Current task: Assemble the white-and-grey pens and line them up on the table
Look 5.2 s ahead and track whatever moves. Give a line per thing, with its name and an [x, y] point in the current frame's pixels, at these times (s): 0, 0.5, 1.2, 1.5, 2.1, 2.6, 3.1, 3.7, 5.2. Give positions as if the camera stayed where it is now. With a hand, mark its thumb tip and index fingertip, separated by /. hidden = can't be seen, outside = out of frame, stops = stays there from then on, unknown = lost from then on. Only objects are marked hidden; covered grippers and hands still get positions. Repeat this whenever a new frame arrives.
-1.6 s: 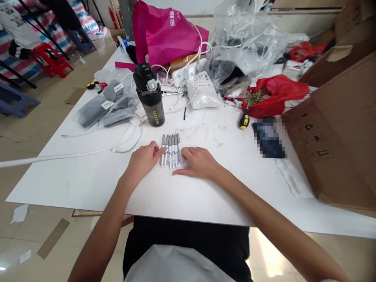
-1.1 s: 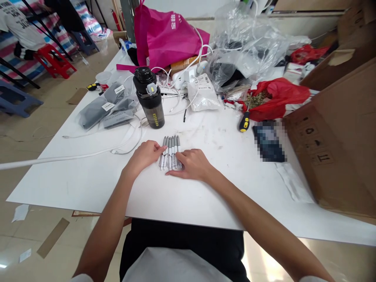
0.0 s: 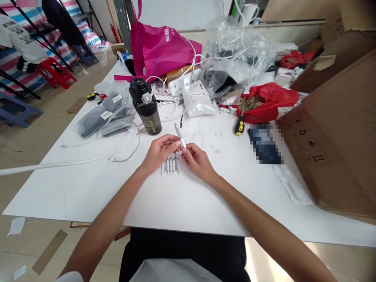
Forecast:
white-and-grey pen: [182, 139] [196, 133] [181, 150] [181, 151] [181, 151] [183, 150] [181, 149] [180, 148] [176, 145]
left hand: [182, 144]/[180, 142] [163, 136]/[164, 138] [173, 147]/[177, 142] [174, 145]/[178, 142] [179, 148]/[181, 146] [178, 146]/[176, 145] [177, 144]/[171, 149] [178, 145]/[173, 147] [165, 134]/[167, 140]
right hand: [183, 150]/[183, 153] [195, 141]/[192, 144] [183, 156]/[185, 159] [183, 156]/[184, 160] [184, 156]/[183, 159] [185, 153]/[184, 156] [184, 153]/[185, 151] [185, 152]/[182, 151] [187, 150]/[182, 149]

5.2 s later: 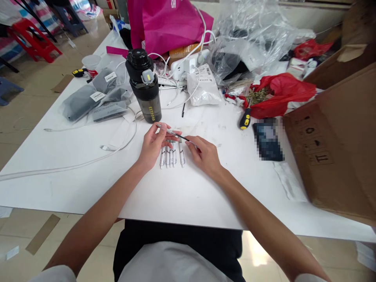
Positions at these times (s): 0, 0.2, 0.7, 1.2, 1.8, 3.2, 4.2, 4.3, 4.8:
white-and-grey pen: [178, 136] [179, 136] [178, 135] [181, 140] [182, 143] [180, 141] [182, 141] [184, 139] [190, 136]
left hand: [167, 123]/[168, 130] [168, 124]/[169, 130] [164, 121]/[166, 128] [184, 142]/[179, 137] [186, 146]/[183, 142] [186, 144]/[181, 139] [185, 142]/[181, 138] [184, 141]/[180, 136] [185, 140]/[183, 139]
right hand: [189, 142]/[183, 140] [188, 143]/[184, 140] [188, 142]/[185, 142] [186, 145]/[184, 143] [186, 147]/[185, 145] [187, 147]/[185, 148] [191, 139]/[188, 148] [191, 141]/[189, 138] [196, 136]/[196, 128]

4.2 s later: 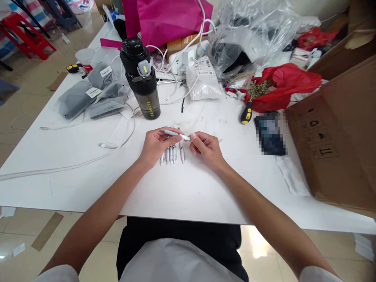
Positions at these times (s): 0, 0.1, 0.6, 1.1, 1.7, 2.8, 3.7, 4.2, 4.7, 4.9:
white-and-grey pen: [182, 136] [183, 134] [191, 131] [192, 133] [195, 134] [229, 133] [228, 134] [219, 121] [214, 120] [200, 130]
white-and-grey pen: [162, 155] [162, 155] [162, 155] [162, 155] [162, 155] [162, 155] [162, 155] [162, 155] [159, 147] [159, 147]
left hand: [185, 137]/[181, 133] [184, 136]/[180, 132] [185, 135]/[182, 134] [187, 138]/[184, 136] [188, 143]/[185, 139] [160, 115]/[163, 123] [166, 125]/[164, 125] [167, 132]/[164, 130] [159, 133]/[164, 129] [164, 133]/[163, 133]
right hand: [191, 135]/[189, 144] [191, 136]/[189, 133] [197, 131]/[196, 123] [197, 133]/[196, 124] [195, 131]/[203, 134] [250, 111]/[240, 133] [245, 108]/[240, 130] [236, 105]/[225, 115] [217, 116]/[207, 120] [189, 142]/[195, 133]

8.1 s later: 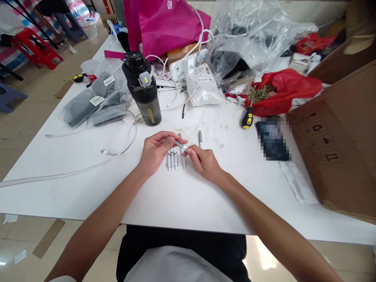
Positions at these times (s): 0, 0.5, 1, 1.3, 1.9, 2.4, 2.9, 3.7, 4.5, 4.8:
white-and-grey pen: [183, 146] [183, 145] [186, 144] [184, 144] [183, 142] [181, 138] [180, 140] [179, 138] [184, 146] [182, 143]
left hand: [176, 138]/[178, 139] [177, 137]/[175, 133] [179, 140]/[179, 132] [177, 134]/[169, 142] [184, 142]/[179, 142] [174, 131]/[170, 136] [177, 135]/[172, 138] [173, 131]/[169, 134] [188, 148]/[186, 145] [187, 144]/[183, 144]
right hand: [189, 150]/[185, 158] [188, 150]/[187, 153] [191, 148]/[189, 152] [187, 149]/[188, 149] [189, 147]/[188, 148] [192, 144]/[187, 142] [191, 145]/[185, 143] [191, 144]/[189, 144] stops

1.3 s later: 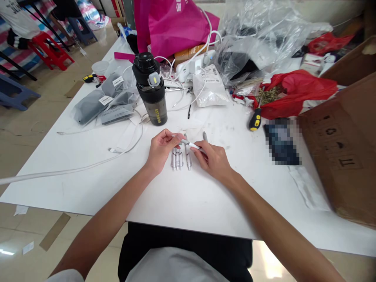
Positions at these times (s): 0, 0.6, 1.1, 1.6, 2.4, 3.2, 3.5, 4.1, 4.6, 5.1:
white-and-grey pen: [190, 144] [189, 142] [187, 138] [186, 140] [185, 138] [190, 146] stops
left hand: [184, 134]/[175, 142] [190, 141]/[185, 142] [181, 131]/[176, 135] [184, 134]/[179, 138] [180, 131]/[175, 133] [195, 148]/[192, 145] [193, 144]/[189, 144] [192, 143]/[188, 143] [193, 145]/[190, 141] [194, 147]/[191, 142]

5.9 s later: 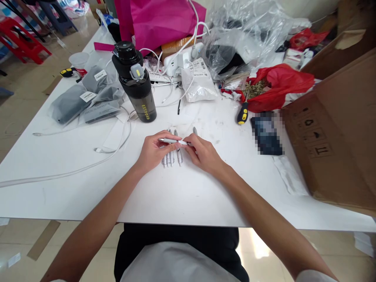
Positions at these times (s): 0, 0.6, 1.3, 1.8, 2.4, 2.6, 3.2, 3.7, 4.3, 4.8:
white-and-grey pen: [179, 142] [184, 136] [183, 137] [183, 138] [184, 138] [183, 140] [192, 130] [210, 133] [226, 138] [225, 134]
left hand: [183, 145]/[182, 139] [173, 132]/[171, 132] [170, 130]/[173, 128] [171, 131]/[173, 129] [170, 130]/[173, 129] [169, 130]/[173, 130] [173, 133]/[173, 132] [176, 136]/[175, 133] [171, 133]/[172, 134] [170, 138]/[172, 135]
right hand: [185, 146]/[183, 145] [187, 141]/[186, 141] [187, 142]/[186, 143] [186, 142]/[187, 144] [185, 142]/[185, 146] [186, 138]/[184, 149] [203, 122]/[198, 127] [226, 106]/[221, 122] [239, 111]/[237, 130] [238, 109]/[234, 127]

